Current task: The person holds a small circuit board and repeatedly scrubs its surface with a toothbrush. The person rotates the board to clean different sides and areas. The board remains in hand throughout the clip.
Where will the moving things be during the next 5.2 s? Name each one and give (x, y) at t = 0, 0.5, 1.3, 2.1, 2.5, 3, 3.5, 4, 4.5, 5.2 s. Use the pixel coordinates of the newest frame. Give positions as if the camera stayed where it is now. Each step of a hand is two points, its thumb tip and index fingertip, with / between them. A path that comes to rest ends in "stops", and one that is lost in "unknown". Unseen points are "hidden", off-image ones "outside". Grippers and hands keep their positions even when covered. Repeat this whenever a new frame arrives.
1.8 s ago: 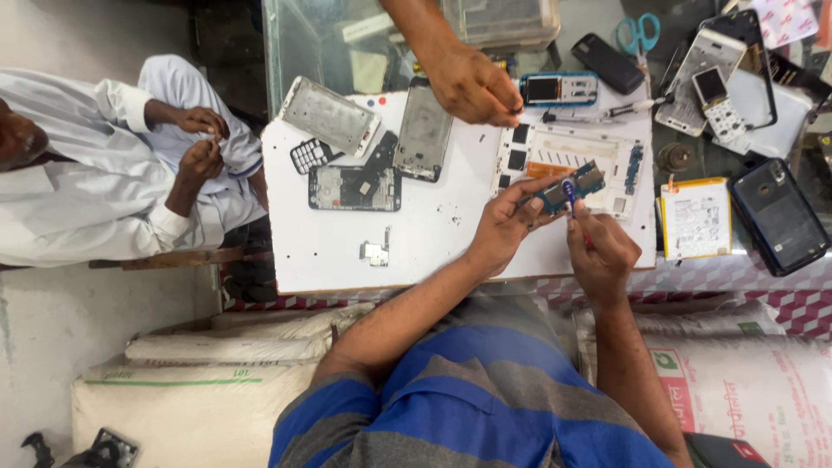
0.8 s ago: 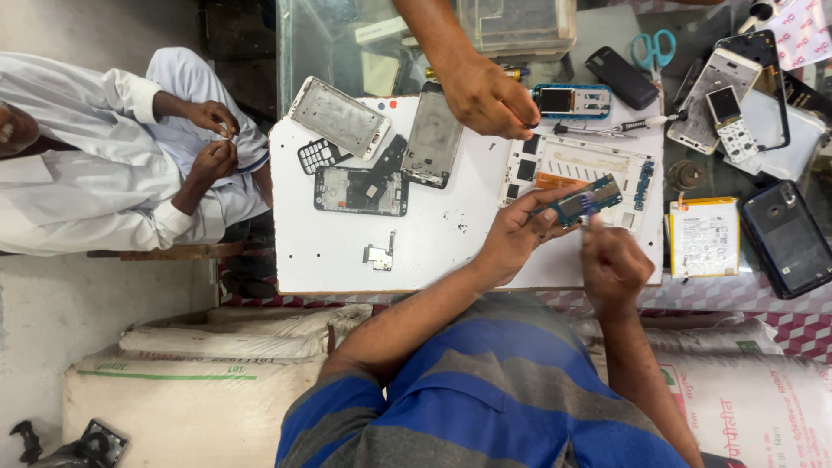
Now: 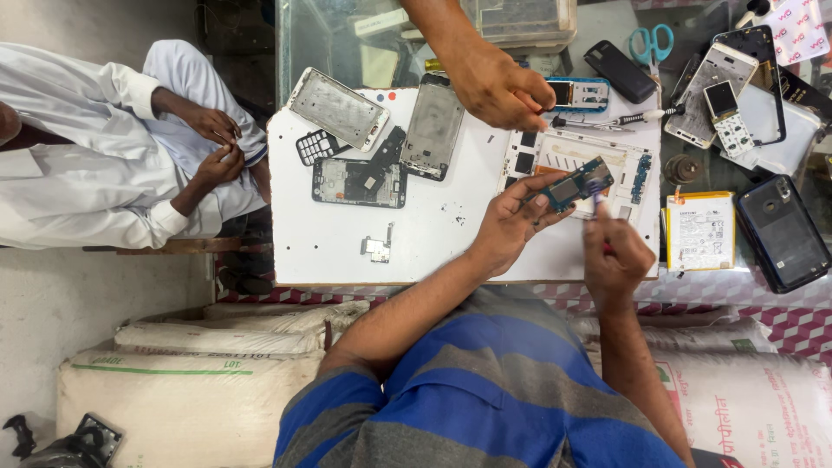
right hand: (591, 217)/(589, 218) (601, 218)/(609, 204) (590, 217)/(591, 218) (606, 218)/(618, 198) (581, 224)/(590, 207) (603, 215)/(619, 198) (598, 219)/(614, 201) (591, 217)/(600, 201) (599, 217)/(614, 197) (594, 220)/(607, 201)

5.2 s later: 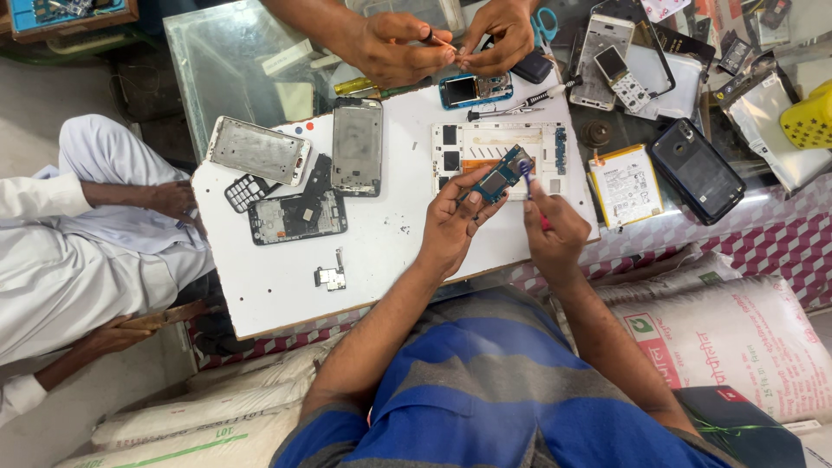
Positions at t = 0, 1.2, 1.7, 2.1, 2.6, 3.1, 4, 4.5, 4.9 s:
right hand: (526, 200)/(532, 179) (526, 201)/(531, 180) (526, 200)/(530, 179) (518, 208)/(519, 190) (518, 208)/(519, 190) (520, 204)/(520, 186) (533, 197)/(540, 177) (528, 198)/(532, 179) (532, 195)/(538, 173)

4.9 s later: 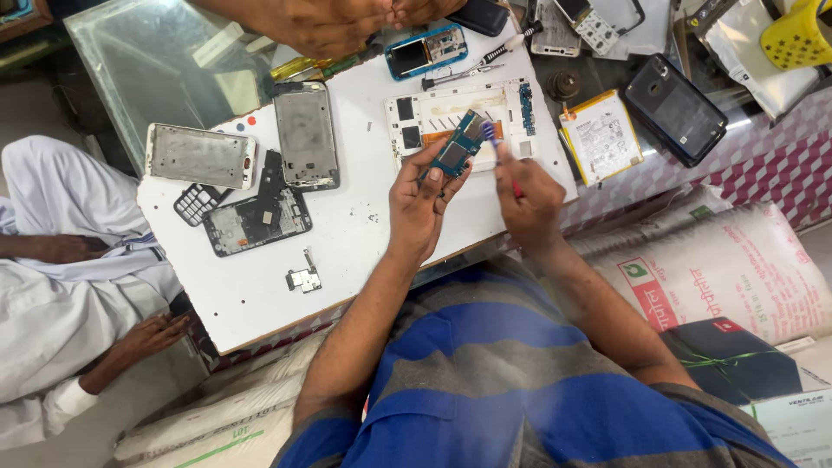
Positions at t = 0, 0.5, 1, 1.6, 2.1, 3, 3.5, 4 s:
blue and pink toothbrush: (502, 161) (509, 160) (497, 165) (507, 163) (510, 162) (524, 159) (490, 174) (500, 166)
left hand: (435, 170)/(446, 145) (443, 173)/(452, 148) (443, 173)/(449, 147) (448, 176)/(456, 150) (447, 177)/(453, 148) (438, 173)/(449, 150) (440, 169)/(448, 146) (455, 171)/(461, 147)
right hand: (500, 166)/(502, 143) (504, 166)/(510, 141) (495, 173)/(495, 150) (501, 168)/(506, 147) (502, 167)/(501, 148) (514, 167)/(523, 143) (490, 178)/(488, 159) (499, 172)/(499, 152)

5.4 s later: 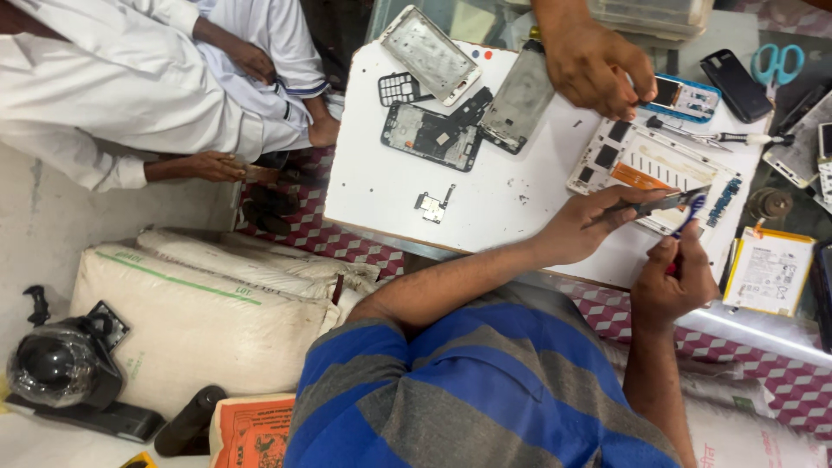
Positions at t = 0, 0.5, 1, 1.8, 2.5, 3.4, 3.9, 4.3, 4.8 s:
small blue circuit board: (666, 203) (658, 202) (660, 199) (663, 200) (651, 200) (659, 192) (653, 188) (647, 183) (645, 182)
blue and pink toothbrush: (681, 234) (707, 232) (679, 235) (665, 233) (694, 235) (678, 232) (659, 236) stops
left hand: (637, 215)/(656, 201) (631, 210)/(652, 194) (632, 210)/(651, 191) (633, 210)/(650, 197) (618, 206)/(638, 189) (624, 197)/(639, 183) (616, 192)/(632, 177) (612, 189)/(627, 173) (608, 188)/(625, 173)
right hand: (672, 236)/(689, 219) (694, 239)/(722, 222) (668, 233)/(685, 216) (660, 236)/(674, 218) (683, 238)/(709, 221) (668, 239)/(689, 220) (654, 241)/(671, 221) stops

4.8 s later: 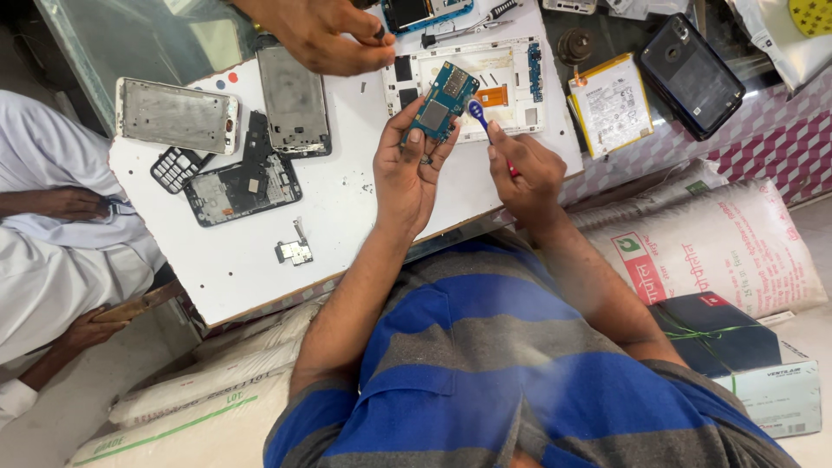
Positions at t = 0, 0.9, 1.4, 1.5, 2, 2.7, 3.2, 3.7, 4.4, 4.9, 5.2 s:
small blue circuit board: (443, 103) (458, 112) (459, 107) (454, 105) (439, 98) (464, 109) (510, 130) (505, 133) (487, 139) (496, 133) (494, 131)
blue and pink toothbrush: (493, 138) (483, 147) (460, 171) (463, 168) (460, 176) (529, 125) (550, 115) (561, 115) (534, 123) (546, 116) (543, 116)
left hand: (413, 133)/(423, 104) (426, 134)/(439, 106) (401, 127)/(437, 103) (407, 128)/(432, 102) (398, 128)/(417, 97) (428, 137)/(443, 108) (505, 182)/(525, 163) (500, 185)/(461, 102) (487, 168)/(488, 117) (477, 155)/(488, 120) (467, 149)/(481, 114)
right hand: (490, 147)/(488, 125) (480, 153)/(474, 129) (465, 178)/(447, 164) (467, 171)/(451, 154) (465, 176)/(452, 167) (515, 134)/(521, 121) (533, 124)/(535, 104) (541, 118)/(549, 105) (508, 132)/(521, 126) (523, 122)/(535, 115) (520, 123)/(533, 116)

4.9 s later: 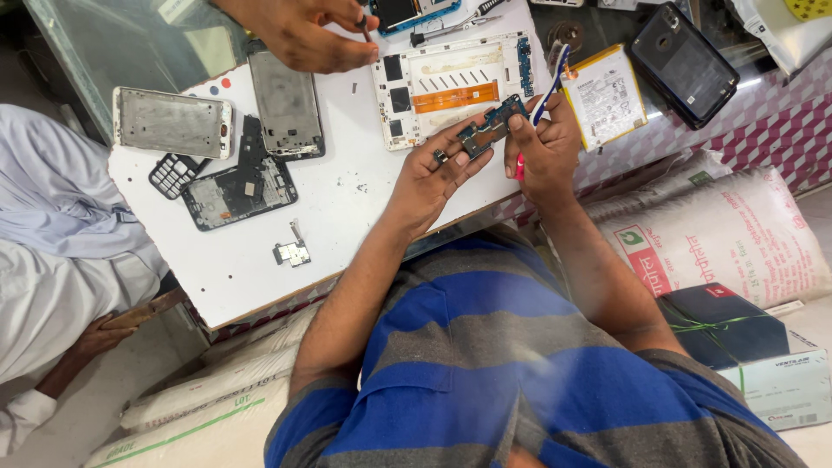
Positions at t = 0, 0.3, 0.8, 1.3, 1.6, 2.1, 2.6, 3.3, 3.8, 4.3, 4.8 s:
small blue circuit board: (489, 129) (487, 127) (450, 105) (448, 107) (451, 114) (457, 122) (456, 126) (444, 126) (435, 125) (432, 121) (430, 117)
blue and pink toothbrush: (538, 110) (535, 110) (517, 107) (465, 147) (469, 146) (474, 141) (476, 144) (472, 146) (485, 125) (470, 140) (456, 161)
left hand: (470, 152)/(481, 116) (459, 145)/(473, 110) (417, 124)/(433, 92) (411, 130)/(430, 97) (413, 135)/(436, 103) (424, 134)/(445, 109) (436, 134)/(446, 113) (421, 132)/(432, 112) (406, 130)/(422, 116) (400, 133)/(416, 110) (395, 131)/(414, 106)
right hand: (516, 117)/(527, 110) (513, 118)/(526, 111) (511, 120)/(513, 80) (469, 147)/(462, 137) (468, 148)/(460, 126) (471, 145)/(465, 124) (473, 142)/(467, 123) (473, 148)/(460, 123) (482, 131)/(483, 105) (473, 145)/(462, 124) (457, 165)/(440, 152)

